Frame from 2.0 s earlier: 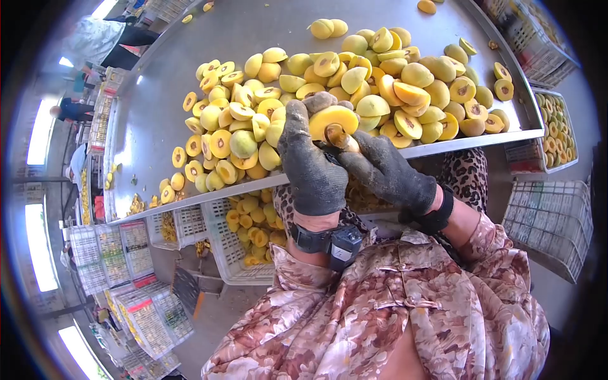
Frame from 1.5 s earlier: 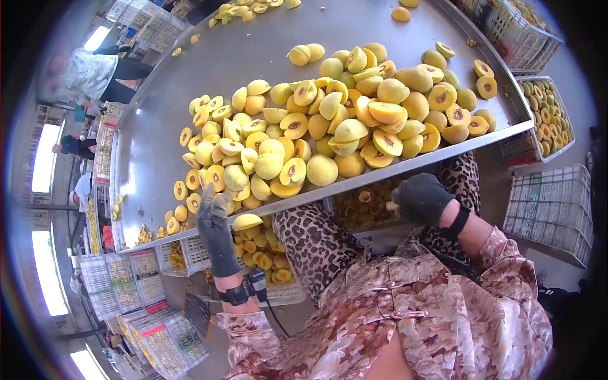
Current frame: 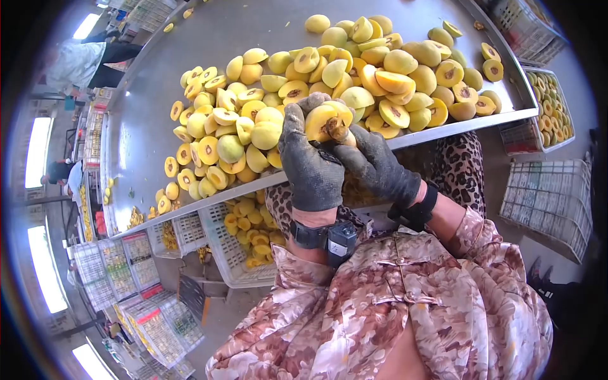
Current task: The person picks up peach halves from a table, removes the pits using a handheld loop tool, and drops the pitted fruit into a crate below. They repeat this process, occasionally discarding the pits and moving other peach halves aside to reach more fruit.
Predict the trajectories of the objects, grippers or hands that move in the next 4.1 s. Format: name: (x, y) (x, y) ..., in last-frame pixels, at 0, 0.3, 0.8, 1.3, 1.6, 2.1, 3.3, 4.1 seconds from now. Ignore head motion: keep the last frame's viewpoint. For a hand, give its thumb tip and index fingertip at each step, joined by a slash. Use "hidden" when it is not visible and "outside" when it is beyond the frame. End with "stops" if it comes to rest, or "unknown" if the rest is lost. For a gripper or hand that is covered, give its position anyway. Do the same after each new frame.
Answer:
wooden-handled loop pitting tool: (343, 135) (355, 153) (378, 166) (395, 177) (413, 158) (359, 110) (389, 174) (420, 160)
yellow peach half: (328, 121) (347, 138) (338, 212) hidden hidden hidden hidden hidden
yellow peach half: (317, 24) (317, 24) (317, 24) (317, 24) (322, 26) (330, 94) hidden hidden
greenish-yellow peach half: (361, 29) (361, 29) (361, 29) (361, 29) (361, 29) (361, 29) (361, 29) (374, 28)
left hand: (294, 112)/(320, 100) (309, 119)/(345, 118) (302, 159)/(354, 185) (283, 58)/(274, 42) (321, 31)/(325, 18) (307, 94)/(323, 68) (242, 118)/(236, 109) (366, 31)/(369, 24)
right hand: (340, 154)/(329, 137) (347, 179)/(336, 157) (352, 244)/(335, 231) (399, 187)/(404, 177) (414, 170)/(415, 159) (357, 127)/(354, 132) (396, 181)/(403, 174) (424, 171)/(426, 163)

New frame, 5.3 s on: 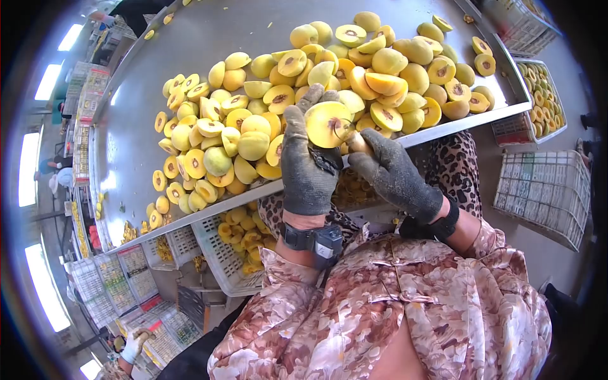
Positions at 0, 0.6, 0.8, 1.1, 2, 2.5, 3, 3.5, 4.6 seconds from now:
wooden-handled loop pitting tool: (354, 140) (365, 159) (357, 159) (359, 163) (354, 187) (384, 217) (373, 219) (365, 220) (336, 131)
greenish-yellow peach half: (328, 123) (334, 140) (328, 140) (329, 139) (343, 170) (367, 194) (403, 254) (294, 208) hidden
greenish-yellow peach half: (304, 36) (304, 36) (304, 36) (304, 36) (304, 36) (304, 36) (304, 36) (304, 36) (311, 122)
left hand: (287, 112)/(318, 92) (293, 126)/(318, 117) (291, 131)/(314, 120) (283, 139)/(309, 120) (294, 159)/(330, 159) (317, 175)/(359, 177) (384, 272)/(394, 238) (240, 211)/(285, 203) (289, 138)/(295, 92)
right hand: (353, 148)/(361, 148) (361, 174)/(357, 179) (351, 180)/(352, 179) (353, 183)/(348, 195) (347, 195)/(330, 196) (377, 225)/(379, 241) (375, 260)/(361, 247) (374, 237)/(372, 217) (331, 147)/(326, 155)

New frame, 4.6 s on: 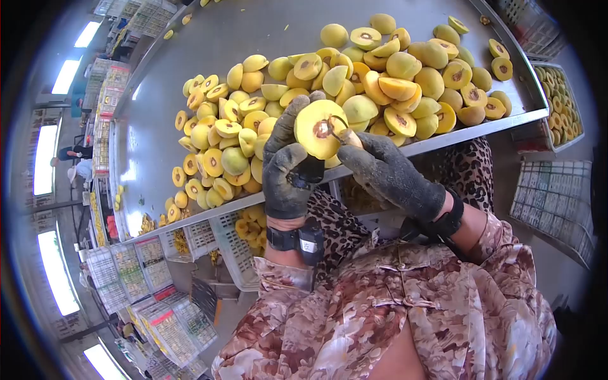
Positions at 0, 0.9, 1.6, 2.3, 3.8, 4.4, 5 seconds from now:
wooden-handled loop pitting tool: (347, 136) (360, 216) (390, 206) (403, 201) (347, 169) (361, 167) (360, 186)
greenish-yellow peach half: (321, 128) (354, 186) (407, 245) (261, 229) hidden hidden hidden
yellow peach half: (333, 35) (333, 35) (333, 35) (333, 35) (315, 157) (344, 158) (345, 174)
left hand: (298, 144)/(306, 98) (308, 203)/(338, 176) (374, 299)/(399, 250) (213, 213)/(227, 200) (271, 156)/(303, 125) (306, 157)/(331, 133) (300, 152)/(336, 151)
right hand: (341, 152)/(338, 160) (358, 228)/(347, 239) (376, 264)/(349, 242) (401, 207)/(406, 200) (346, 183)/(344, 186) (356, 182)/(360, 168) (351, 197)/(339, 181)

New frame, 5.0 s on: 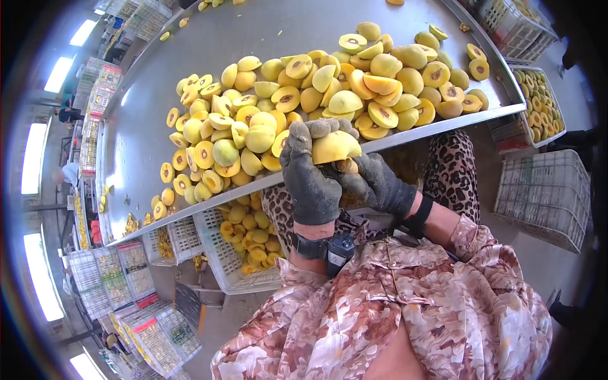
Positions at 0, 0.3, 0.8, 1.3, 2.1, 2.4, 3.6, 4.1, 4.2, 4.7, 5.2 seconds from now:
wooden-handled loop pitting tool: (348, 166) (348, 189) (357, 188) (365, 187) (376, 182) (354, 177) (364, 164) (366, 175) (371, 185) (354, 211) (376, 170)
yellow peach half: (335, 148) (338, 178) (347, 199) (301, 201) hidden hidden hidden hidden hidden hidden hidden
yellow peach half: (249, 64) (249, 64) (249, 64) (249, 64) (252, 66) (295, 92) (338, 154) (363, 161) (375, 170) (258, 205) hidden
yellow peach half: hidden hidden hidden hidden hidden hidden (290, 104) (290, 104) (290, 104) (290, 104) (294, 86)
left hand: (294, 127)/(327, 128) (294, 149)/(330, 151) (297, 145)/(340, 168) (241, 172)/(283, 177) (260, 69)/(258, 66) (298, 94)/(293, 83) (301, 149)/(329, 132) (334, 150)/(361, 142) (347, 156)/(375, 158) (227, 196)/(251, 186) (295, 103)/(298, 79)
right hand: (340, 176)/(328, 163) (338, 197)/(323, 184) (357, 215)/(351, 227) (365, 218)/(359, 203) (380, 192)/(386, 184) (355, 191)/(361, 182) (362, 172)/(361, 174) (362, 188)/(352, 183) (370, 200)/(354, 192) (359, 225)/(360, 216) (375, 180)/(380, 177)

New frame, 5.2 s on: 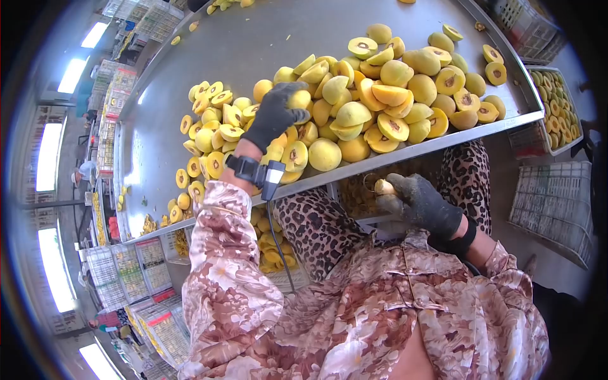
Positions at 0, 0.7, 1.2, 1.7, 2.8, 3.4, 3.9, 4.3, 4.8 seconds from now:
wooden-handled loop pitting tool: (383, 187) (322, 196) (344, 194) (362, 192) (320, 197) (317, 194) (282, 218) (320, 223) (364, 228)
yellow peach half: (299, 99) (301, 195) (336, 226) hidden hidden hidden hidden hidden hidden
yellow peach half: hidden hidden hidden hidden (297, 194) (295, 189) (253, 214) (249, 288) (247, 248)
left hand: (303, 115)/(305, 89) (267, 171)/(305, 161) (290, 174)/(335, 188) (269, 183)/(254, 159) (261, 188)/(284, 173) (258, 189)/(285, 174) (225, 204)/(256, 199) (227, 286)/(250, 266) (220, 235)/(220, 228)
right hand: (381, 198)/(387, 194) (317, 211)/(315, 209) (345, 236)/(328, 213) (364, 201)/(379, 197) (315, 214)/(307, 221) (314, 206)/(310, 204) (282, 231)/(275, 229) (272, 277)/(286, 286) (360, 241)/(367, 239)

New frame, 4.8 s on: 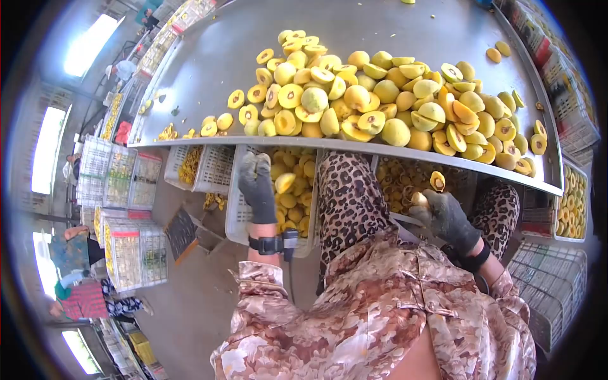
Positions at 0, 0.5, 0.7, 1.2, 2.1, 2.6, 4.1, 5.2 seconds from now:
wooden-handled loop pitting tool: (419, 199) (438, 198) (439, 190) (488, 171) (475, 157) (491, 156) (469, 192) (462, 203)
greenish-yellow peach half: (451, 72) (451, 72) (451, 72) (456, 73) (482, 136) (504, 140) (500, 178) (493, 194)
left hand: (267, 156)/(267, 151) (273, 133)/(257, 124) (342, 81)/(325, 61) (457, 78)/(455, 70) (463, 117)/(468, 109) (487, 119)/(503, 122) (479, 138)/(491, 152) (474, 149)/(489, 167)
right hand: (413, 209)/(414, 212) (436, 212)/(446, 208) (438, 202)/(448, 197) (487, 182)/(489, 174) (473, 158)/(465, 158) (491, 162)/(484, 157) (463, 202)/(451, 188) (457, 210)/(446, 202)

